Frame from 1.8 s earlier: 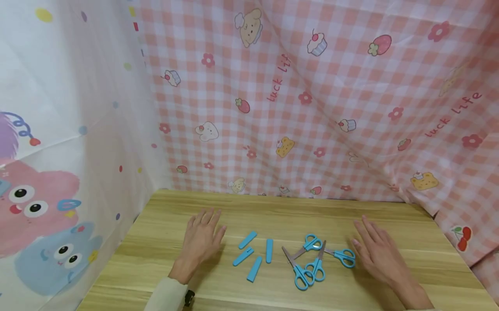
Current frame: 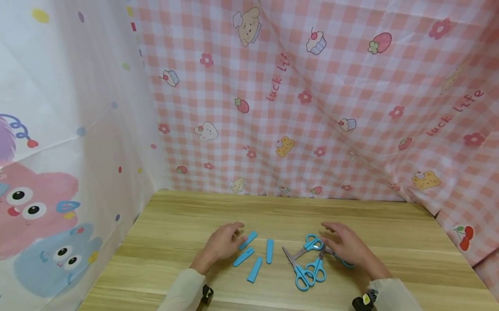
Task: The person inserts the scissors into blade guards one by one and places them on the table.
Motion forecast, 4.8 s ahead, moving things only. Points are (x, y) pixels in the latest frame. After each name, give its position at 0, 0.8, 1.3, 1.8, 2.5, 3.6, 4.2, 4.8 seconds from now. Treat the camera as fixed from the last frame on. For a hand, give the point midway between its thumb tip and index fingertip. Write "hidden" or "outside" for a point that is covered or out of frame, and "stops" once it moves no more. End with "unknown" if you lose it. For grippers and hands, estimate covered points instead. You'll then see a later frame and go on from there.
right hand: (318, 227) (309, 227) (307, 228) (304, 234) (305, 236) (311, 237) stops

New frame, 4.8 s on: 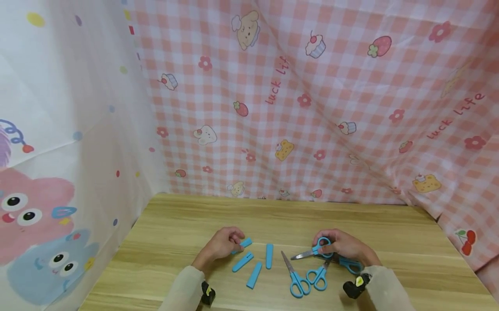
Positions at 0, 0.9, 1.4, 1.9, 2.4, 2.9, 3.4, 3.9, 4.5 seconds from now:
blue plastic blade guard: (242, 245) (242, 243) (243, 244) (244, 243) (245, 242) (247, 242) (249, 242) (254, 242) (263, 243)
left hand: (243, 240) (242, 238) (244, 236) (246, 235) (248, 234) (254, 236) (255, 236) (258, 236) (266, 238)

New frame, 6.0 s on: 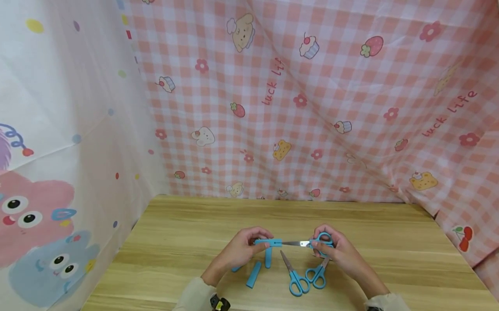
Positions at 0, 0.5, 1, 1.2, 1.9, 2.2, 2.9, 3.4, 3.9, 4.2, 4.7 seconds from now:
blue-handled scissors: (310, 244) (309, 244) (308, 244) (306, 244) (305, 241) (304, 241) (302, 241) stops
right hand: (309, 237) (308, 237) (307, 237) (306, 237) (304, 234) (302, 234) (299, 234) stops

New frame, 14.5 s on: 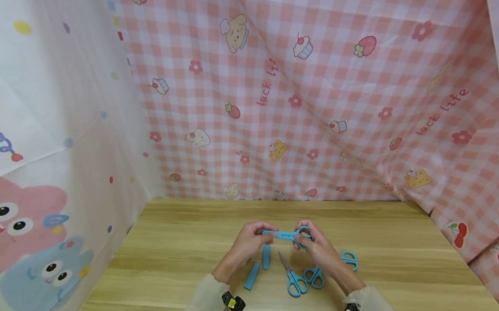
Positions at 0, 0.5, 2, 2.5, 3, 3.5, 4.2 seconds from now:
blue-handled scissors: (294, 236) (292, 228) stops
blue plastic blade guard: (278, 234) (278, 227) (279, 221) (279, 223) stops
left hand: (274, 228) (272, 220) (268, 216) (267, 218) stops
right hand: (291, 228) (290, 219) (294, 214) stops

